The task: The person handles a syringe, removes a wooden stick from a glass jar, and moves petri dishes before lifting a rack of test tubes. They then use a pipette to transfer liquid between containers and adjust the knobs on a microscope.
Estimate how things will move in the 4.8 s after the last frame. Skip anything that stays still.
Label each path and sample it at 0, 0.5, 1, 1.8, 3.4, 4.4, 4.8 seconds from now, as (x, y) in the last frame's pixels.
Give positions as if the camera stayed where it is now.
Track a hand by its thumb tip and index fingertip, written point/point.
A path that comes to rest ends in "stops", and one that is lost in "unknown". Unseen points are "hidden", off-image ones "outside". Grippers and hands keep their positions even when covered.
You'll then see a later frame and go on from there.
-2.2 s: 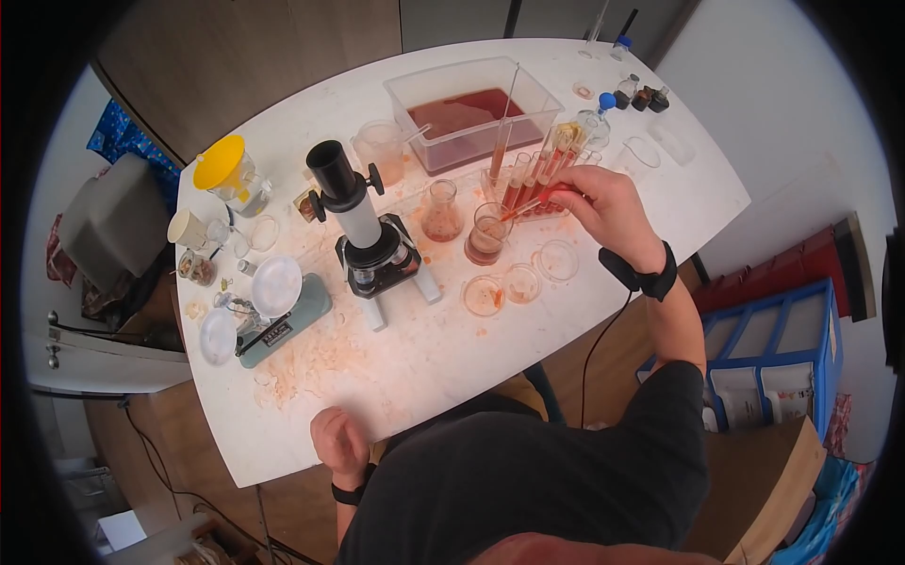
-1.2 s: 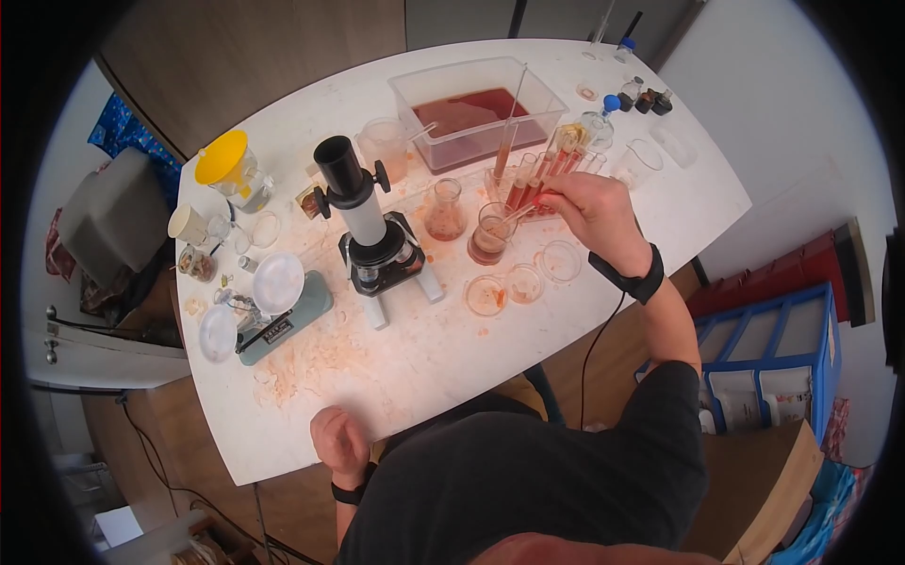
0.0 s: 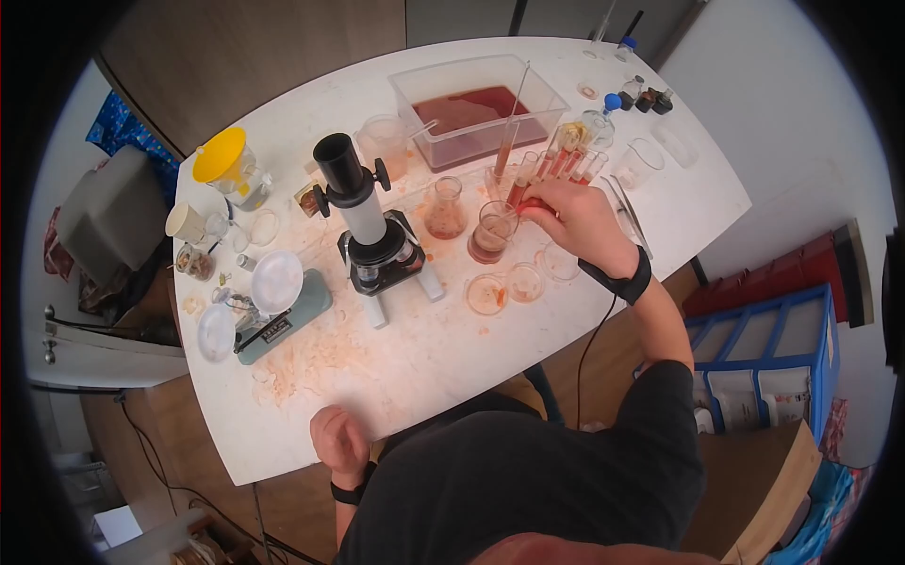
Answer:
glass dropper with red bulb: (515, 213) (507, 219) (526, 216) (549, 197) (547, 200) (550, 204) (532, 213)
right hand: (528, 213)/(529, 199) (516, 216)/(524, 209) (544, 211)/(544, 196) (575, 196)/(573, 180) (571, 195)/(570, 180) (570, 195)/(570, 181) (554, 203)/(554, 189)

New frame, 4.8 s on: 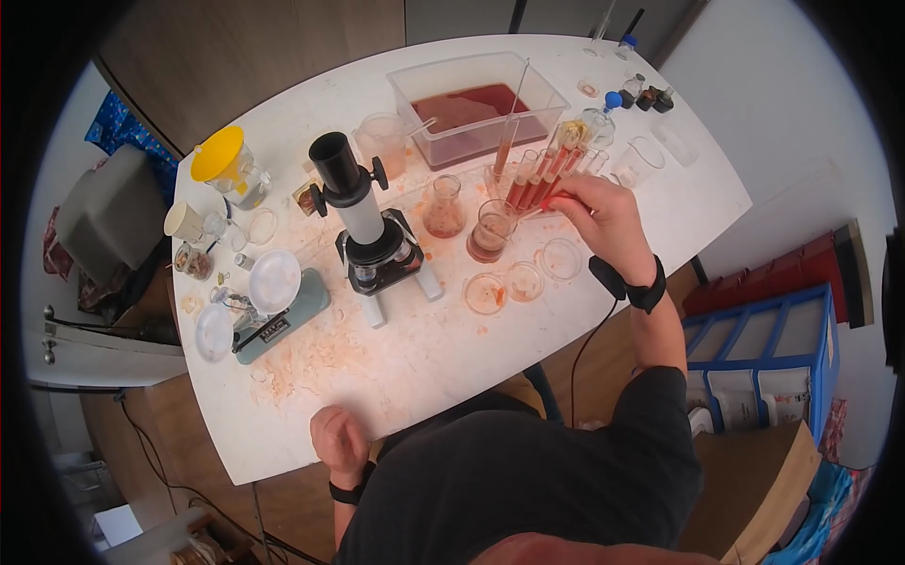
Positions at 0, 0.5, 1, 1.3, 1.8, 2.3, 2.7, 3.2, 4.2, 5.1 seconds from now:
glass dropper with red bulb: (532, 212) (529, 211) (524, 215) (518, 217) (507, 220) stops
right hand: (554, 202)/(554, 188) (549, 202)/(550, 191) (541, 208)/(546, 196) (533, 211)/(538, 201) (522, 215)/(528, 207) (520, 215)/(526, 205) (526, 223)/(525, 197) (549, 234)/(550, 202) (535, 225)/(524, 200) (530, 218)/(524, 205)

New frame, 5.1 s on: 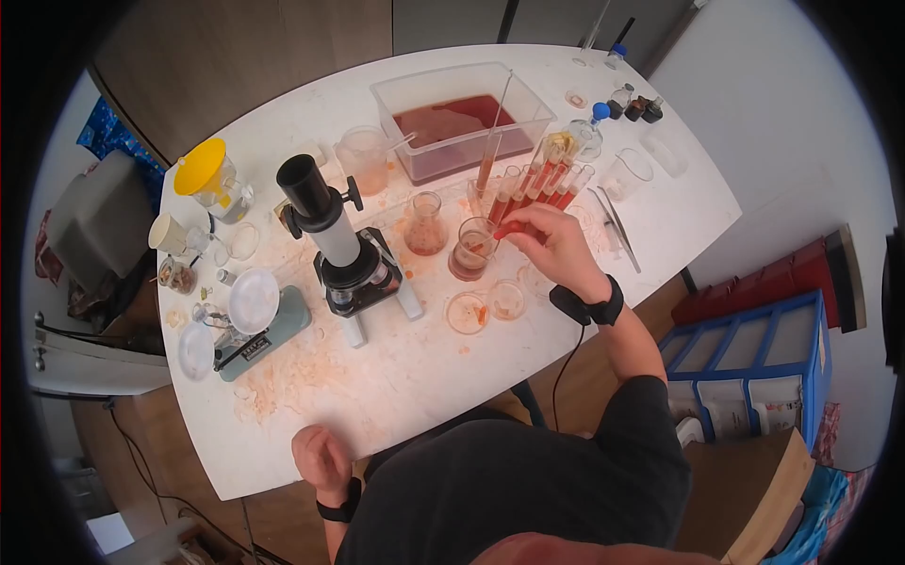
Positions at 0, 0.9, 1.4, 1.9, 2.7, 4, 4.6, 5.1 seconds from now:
glass dropper with red bulb: (491, 239) (492, 239) (491, 237) (499, 239) (544, 216) (544, 220) (542, 223) (537, 225)
right hand: (512, 236)/(506, 223) (515, 231)/(508, 228) (510, 245)/(506, 214) (520, 234)/(517, 215) (583, 204)/(575, 194) (572, 212)/(569, 198) (569, 214)/(566, 200) (568, 216)/(562, 206)

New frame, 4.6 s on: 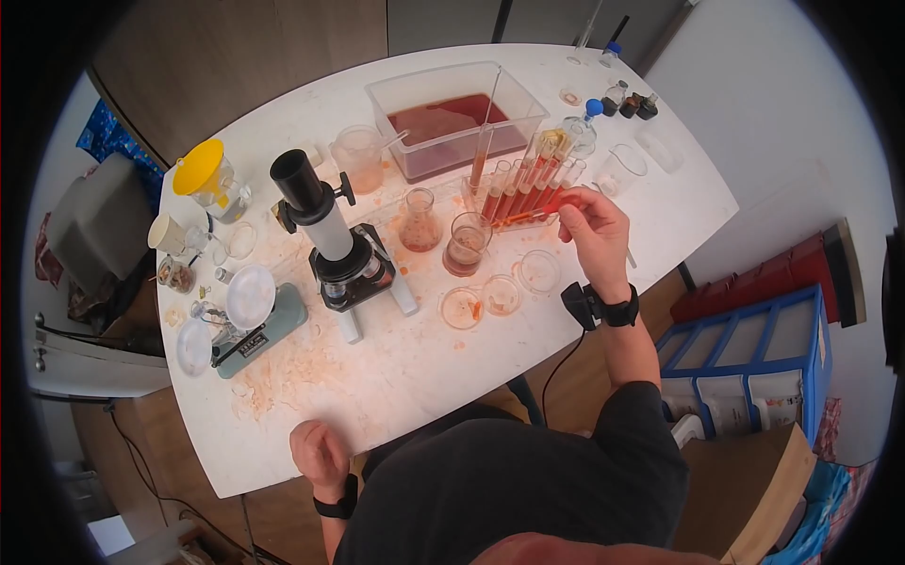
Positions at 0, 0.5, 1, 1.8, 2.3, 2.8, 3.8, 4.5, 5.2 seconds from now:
glass dropper with red bulb: (533, 216) (529, 218) (527, 220) (522, 221) (520, 222) (521, 223) (522, 223) (498, 229) (486, 234)
right hand: (560, 207)/(557, 193) (560, 209)/(553, 199) (557, 210)/(550, 201) (548, 210)/(543, 201) (545, 210)/(542, 201) (547, 212)/(545, 206) (543, 215)/(545, 210) (510, 220)/(509, 209) (496, 227)/(497, 216)

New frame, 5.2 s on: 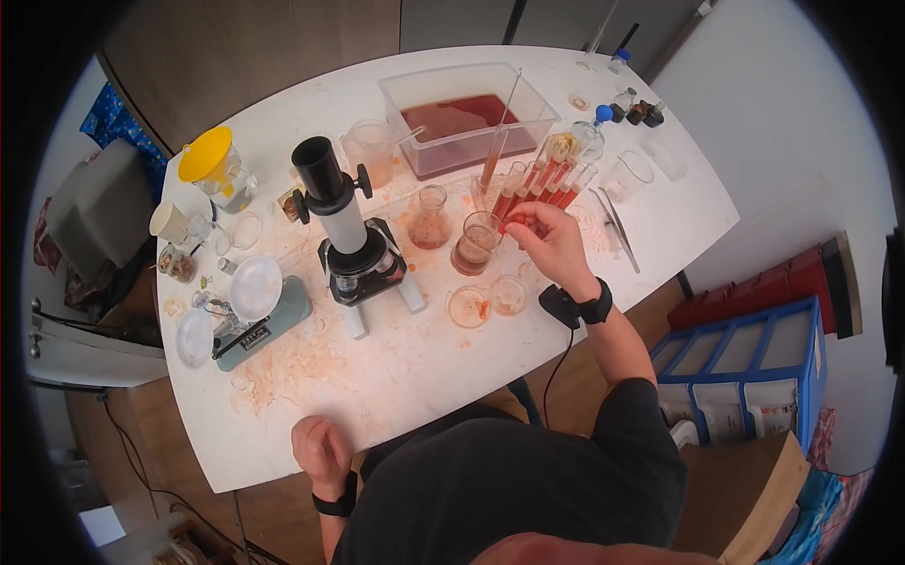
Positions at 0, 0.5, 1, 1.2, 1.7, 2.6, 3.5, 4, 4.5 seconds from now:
right hand: (507, 227)/(508, 216) (509, 226)/(509, 222) (506, 231)/(510, 219) (506, 233)/(511, 217) (512, 229)/(511, 209) (561, 209)/(561, 192) (579, 183)/(576, 175) (602, 167)/(600, 160) (589, 177)/(588, 170)

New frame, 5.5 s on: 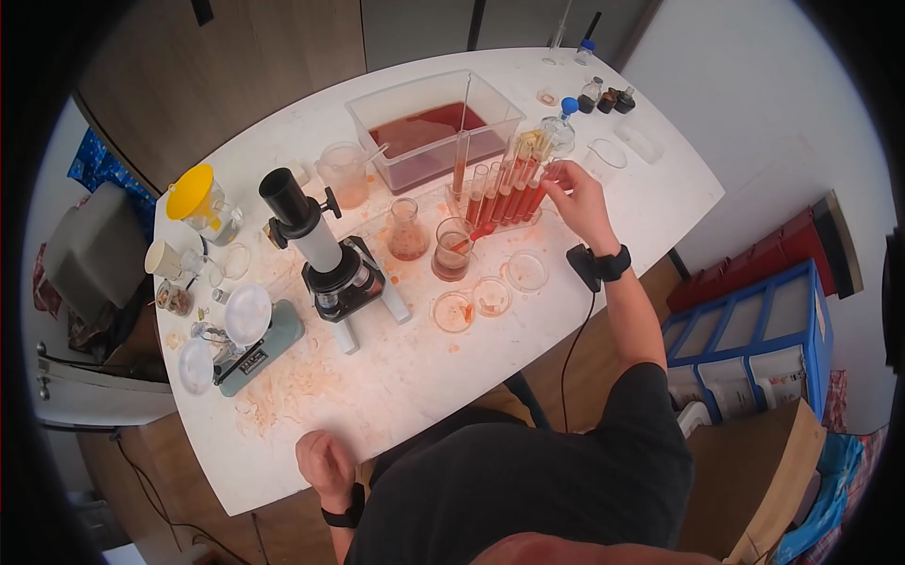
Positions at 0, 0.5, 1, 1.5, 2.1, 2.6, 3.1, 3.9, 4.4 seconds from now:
test tube of orange-red liquid: hidden hidden hidden (512, 162) (512, 162) (511, 153) (531, 123) (557, 127) (542, 133)
right hand: (544, 182)/(548, 169) (542, 182)/(546, 171) (540, 189)/(543, 176) (540, 181)/(541, 170) (553, 148)/(557, 133) (529, 134)/(528, 127) (554, 92)/(556, 93) (598, 81)/(586, 79) (586, 83)/(571, 86)

